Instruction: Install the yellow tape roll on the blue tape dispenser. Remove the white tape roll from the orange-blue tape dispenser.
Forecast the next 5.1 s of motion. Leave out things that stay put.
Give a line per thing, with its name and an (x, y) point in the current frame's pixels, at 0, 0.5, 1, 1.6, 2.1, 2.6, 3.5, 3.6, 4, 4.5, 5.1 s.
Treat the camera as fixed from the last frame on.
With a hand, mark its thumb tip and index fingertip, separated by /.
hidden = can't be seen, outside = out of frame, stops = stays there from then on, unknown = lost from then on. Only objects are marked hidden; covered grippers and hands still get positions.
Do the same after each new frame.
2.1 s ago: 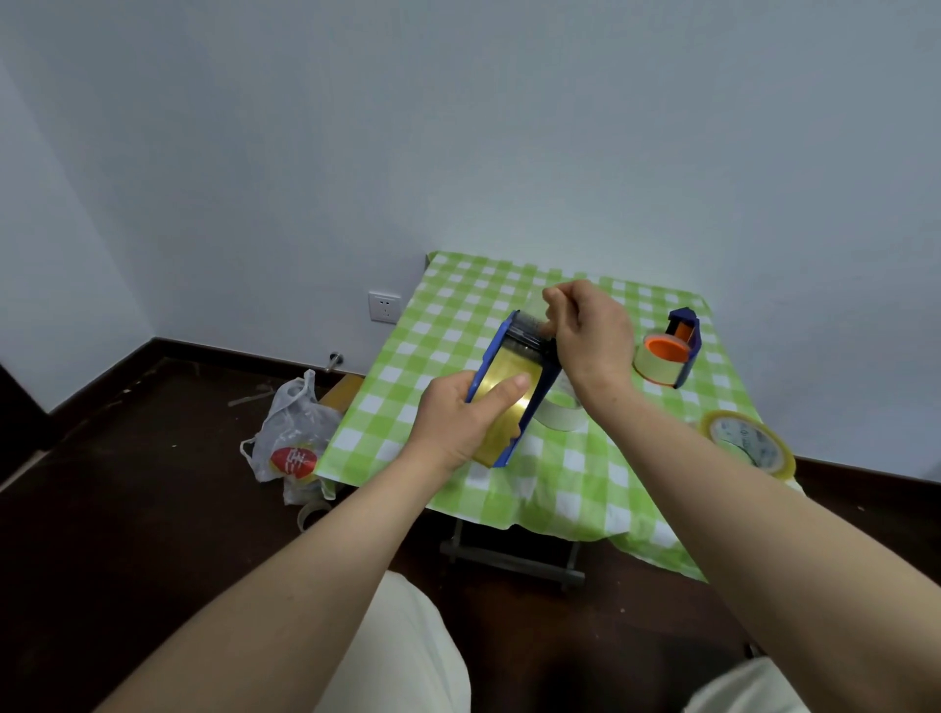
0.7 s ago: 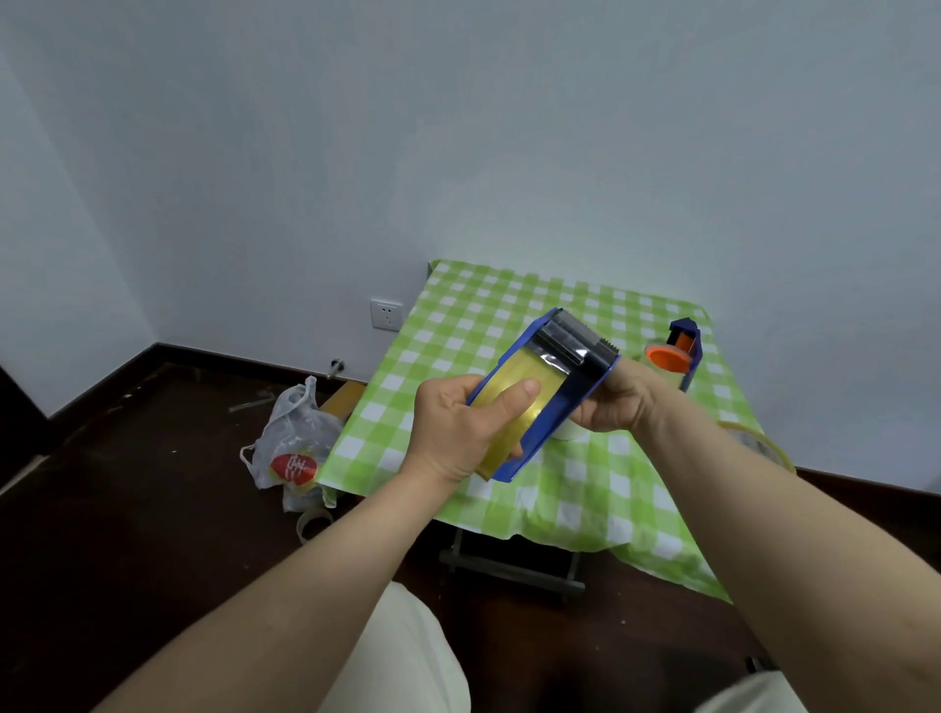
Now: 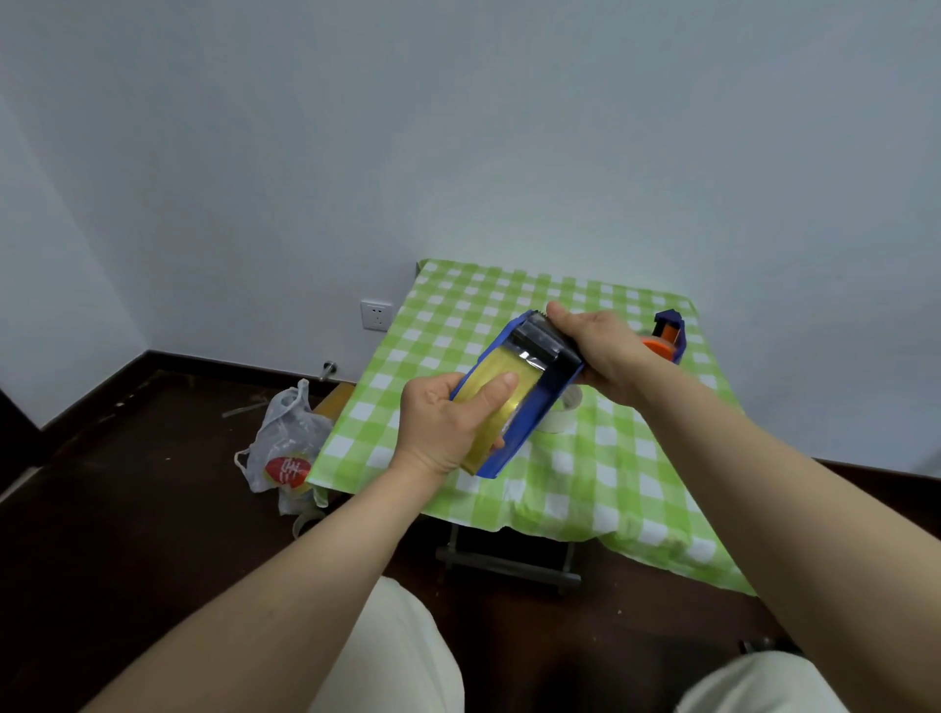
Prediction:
blue tape dispenser with yellow roll: (515, 391) (519, 391) (507, 383) (507, 387) (491, 379) (534, 358) (544, 307) (539, 311) stops
orange-blue tape dispenser: (665, 338) (665, 338) (665, 338) (665, 338) (665, 338) (665, 338) (665, 338) (665, 338) (665, 338) (647, 347) (661, 347)
left hand: (510, 375)/(497, 413) (514, 377)/(502, 415) (502, 365)/(492, 403) (501, 365)/(491, 405) (482, 315)/(499, 359) (509, 296)/(529, 334) (483, 307)/(488, 322) (481, 310)/(485, 325) (486, 313)/(488, 329) (561, 304)/(561, 317) (584, 318)/(588, 329)
right hand: (544, 303)/(529, 335) (542, 319)/(535, 342) (543, 318)/(534, 341) (537, 317)/(532, 339) (516, 358)/(517, 367) (530, 398)/(528, 382) (539, 336)/(540, 337) (535, 340)/(535, 340) (532, 346)/(531, 347) (653, 322)/(660, 302) (670, 363)/(675, 363)

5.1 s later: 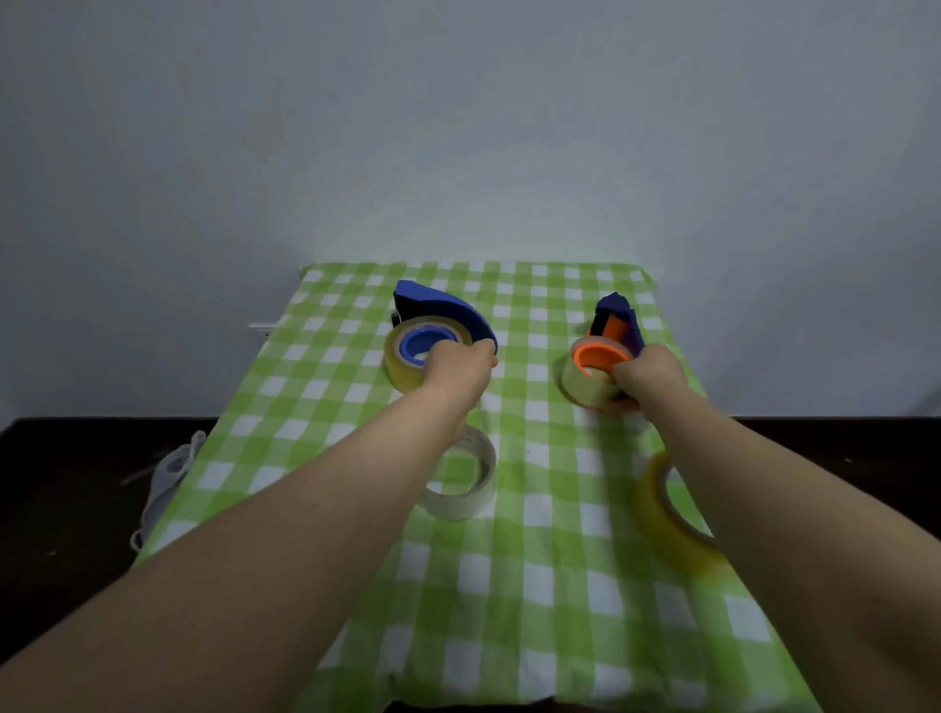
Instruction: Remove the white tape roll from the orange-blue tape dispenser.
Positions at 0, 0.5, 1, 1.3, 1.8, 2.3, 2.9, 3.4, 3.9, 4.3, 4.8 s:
orange-blue tape dispenser: (607, 348) (473, 329) (337, 446) (314, 465) (328, 465) (303, 499) (172, 507) (173, 496) (309, 504) (413, 518) (393, 504)
white tape roll: (594, 373) (481, 358) (389, 452) (370, 490) (390, 450) (340, 475) (336, 474) (342, 486) stops
nearly empty whitish tape roll: (459, 473) (459, 473) (459, 473) (459, 473) (459, 473) (459, 473) (459, 473) (439, 478) (493, 457) (546, 467) (495, 483)
left hand: (485, 344)/(495, 356) (418, 361)/(425, 380) (326, 510)/(318, 460) (277, 510)/(304, 490) (273, 505)/(277, 490) (276, 502)/(293, 500) (117, 492)/(106, 494) (86, 460)/(64, 492) (257, 452)/(244, 473) (388, 456)/(367, 481) (374, 435)/(353, 463)
right hand: (619, 376)/(626, 372) (500, 386)/(483, 374) (396, 409)/(367, 443) (356, 466)/(339, 481) (365, 407)/(351, 419) (299, 448)/(309, 443) (347, 489)/(329, 474) (420, 482)/(411, 450) (511, 483)/(501, 467) (571, 497)/(559, 475) (526, 498)/(501, 475)

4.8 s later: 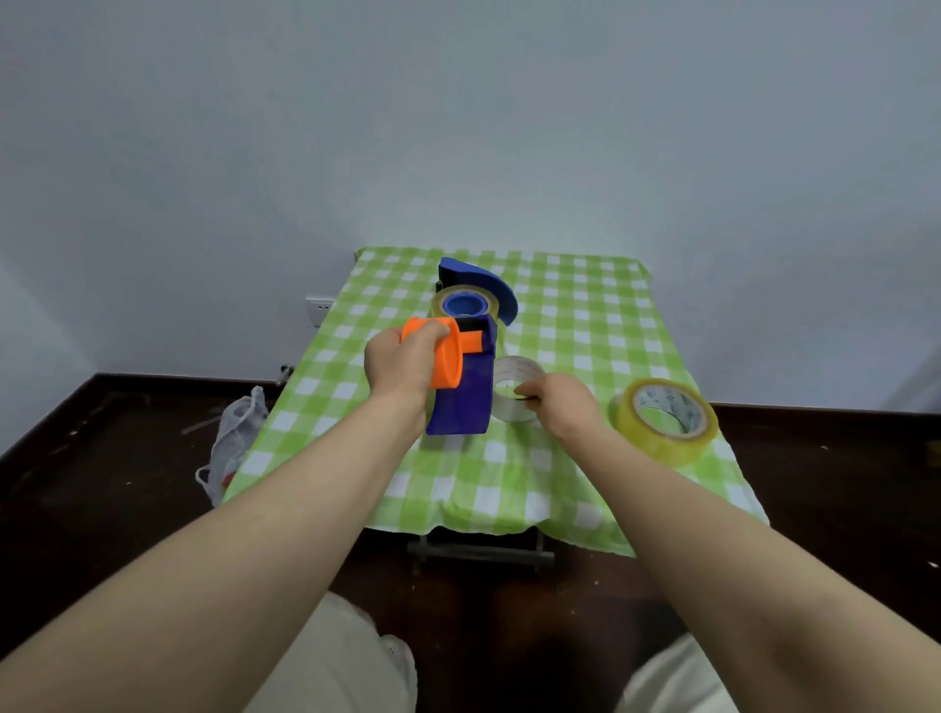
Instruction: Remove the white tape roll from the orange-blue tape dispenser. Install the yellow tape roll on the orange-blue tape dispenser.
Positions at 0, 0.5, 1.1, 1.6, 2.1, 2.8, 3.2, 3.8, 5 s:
orange-blue tape dispenser: (456, 366) (572, 393) (604, 430) (602, 438) (591, 450) stops
yellow tape roll: (666, 420) (664, 420) (692, 395) (674, 386) (597, 359) (537, 343) (528, 346) (509, 349) (507, 355)
left hand: (446, 323)/(436, 334) (526, 356)/(532, 351) (599, 418)/(609, 409) (583, 403)/(575, 393) (598, 347)/(603, 349) (532, 328)/(544, 331) (525, 352)/(539, 343) (501, 357)/(513, 343) (498, 362)/(510, 356)
right hand: (536, 401)/(519, 389) (667, 456)/(658, 436) (700, 420)/(696, 404) (713, 431)/(697, 407) (633, 407)/(604, 371) (560, 353)/(550, 339) (548, 349)/(548, 331) (531, 359)/(523, 335) (522, 354)/(520, 348)

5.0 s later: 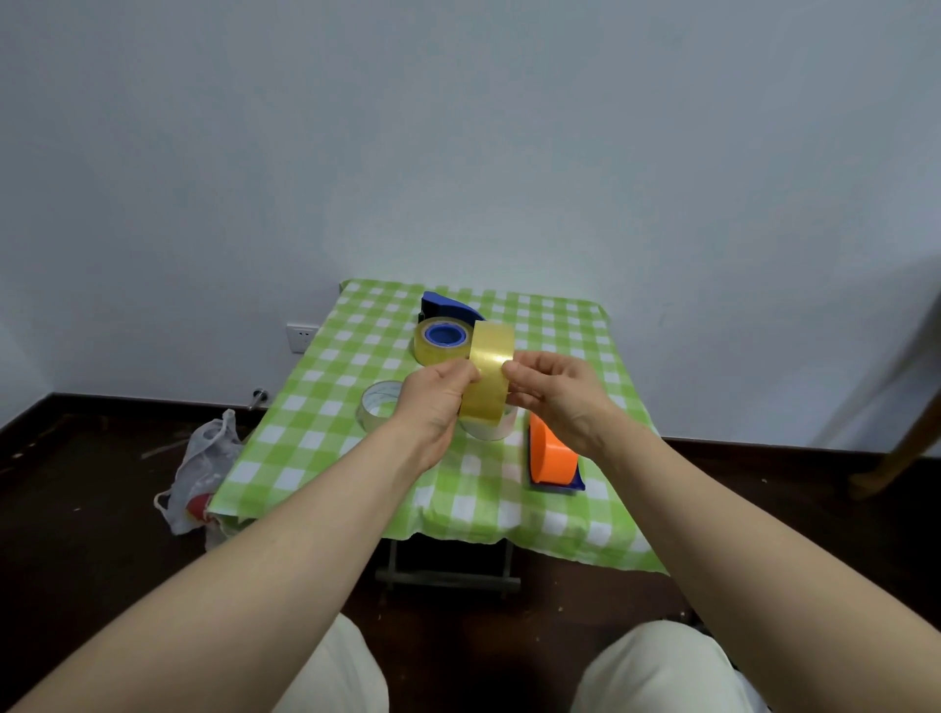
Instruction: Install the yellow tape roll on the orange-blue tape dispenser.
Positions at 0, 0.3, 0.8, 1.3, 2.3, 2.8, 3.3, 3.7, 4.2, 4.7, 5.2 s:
orange-blue tape dispenser: (554, 454) (554, 454) (554, 454) (554, 454) (554, 454) (554, 454) (554, 454) (560, 447) (553, 456) (547, 439) (545, 438)
yellow tape roll: (488, 370) (487, 375) (497, 394) (510, 390) (522, 381) (521, 382) (586, 385) (615, 442) (567, 441) (563, 450) (564, 451)
left hand: (480, 377)/(491, 371) (478, 366)/(486, 368) (497, 376)/(502, 382) (505, 385)/(503, 386) (518, 389)/(518, 383) (520, 394)/(523, 389) (534, 394)/(537, 387) (558, 452)/(558, 444) (559, 429)/(575, 427) (577, 451)/(572, 434) (577, 454)/(578, 436)
right hand: (501, 370)/(499, 365) (499, 421)/(505, 394) (507, 416)/(504, 389) (513, 430)/(521, 400) (516, 428)/(526, 396) (518, 428)/(528, 399) (593, 395)/(590, 374) (636, 444)/(621, 427) (581, 446)/(571, 426) (578, 435)/(575, 413) (578, 432)/(576, 433)

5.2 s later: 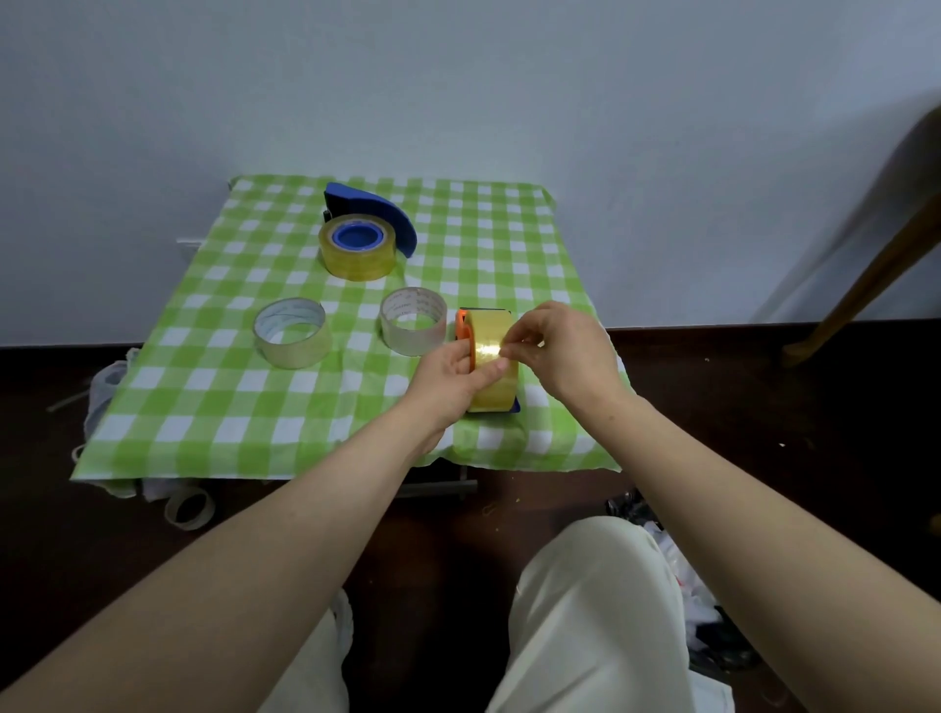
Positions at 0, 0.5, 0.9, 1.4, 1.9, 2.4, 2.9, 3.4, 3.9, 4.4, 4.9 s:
left hand: (507, 363)/(508, 343) (506, 369)/(509, 347) (506, 363)/(508, 347) (506, 355)/(511, 345) (506, 352)/(507, 342) (509, 347)/(510, 340) (512, 348)/(513, 337) (512, 350)/(515, 341) (517, 376)/(513, 356) (513, 372)/(507, 348) (520, 399)/(508, 362)
right hand: (506, 339)/(505, 340) (502, 345)/(500, 342) (507, 338)/(504, 339) (513, 339)/(508, 338) (501, 324)/(497, 325) (506, 321)/(504, 323) (511, 331)/(510, 328) (508, 328)/(502, 314) (510, 318)/(502, 310) (494, 341)/(496, 302) (495, 310)/(501, 307)

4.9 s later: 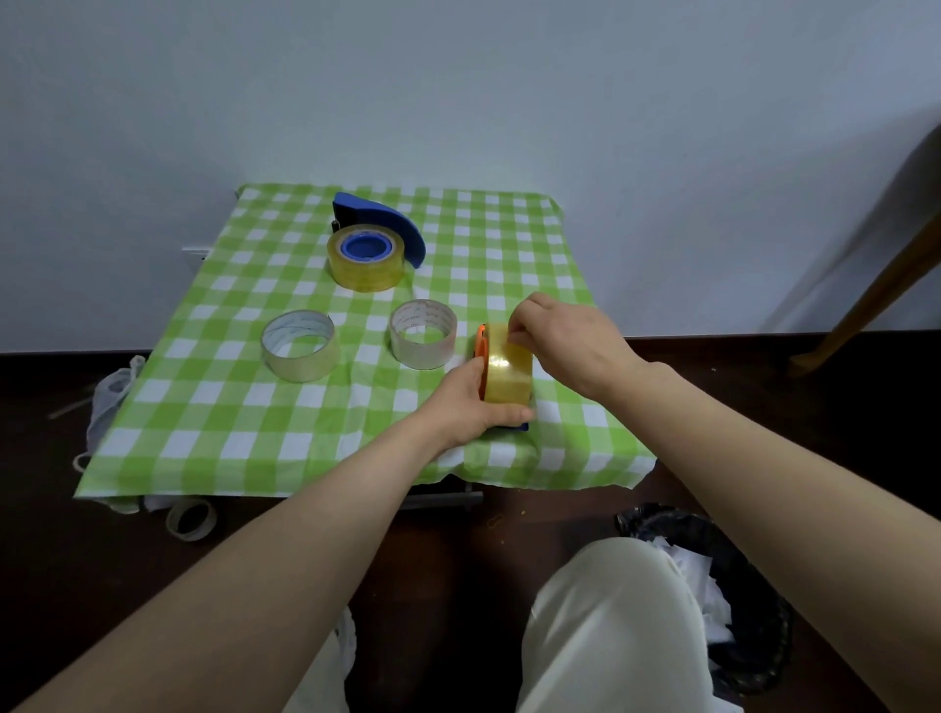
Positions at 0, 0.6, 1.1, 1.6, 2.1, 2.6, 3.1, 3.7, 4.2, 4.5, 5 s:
orange-blue tape dispenser: (484, 362) (488, 364) (488, 361) (487, 371) (482, 368) (480, 363) (476, 362) (502, 386) (505, 382) (491, 341) (486, 336)
yellow tape roll: (507, 368) (508, 367) (513, 369) (513, 383) (513, 372) (512, 370) (505, 367) (492, 379) (490, 386) (479, 388) (468, 391)
left hand: (534, 417)/(520, 378) (538, 406)/(519, 374) (544, 416)/(525, 375) (543, 442)/(528, 397) (538, 424)/(518, 385) (544, 422)/(514, 373) (536, 397)/(510, 394) (511, 386)/(500, 385) (492, 382)/(499, 382) (499, 316)/(503, 350) (479, 312)/(476, 354)
right hand: (509, 326)/(515, 322) (523, 305)/(526, 309) (525, 290)/(527, 298) (518, 312)/(520, 320) (508, 293)/(510, 306) (504, 284)/(505, 299) (514, 281)/(512, 290) (534, 302)/(531, 313) (525, 322)/(528, 325) (514, 263)/(511, 274) (500, 272)/(503, 284)

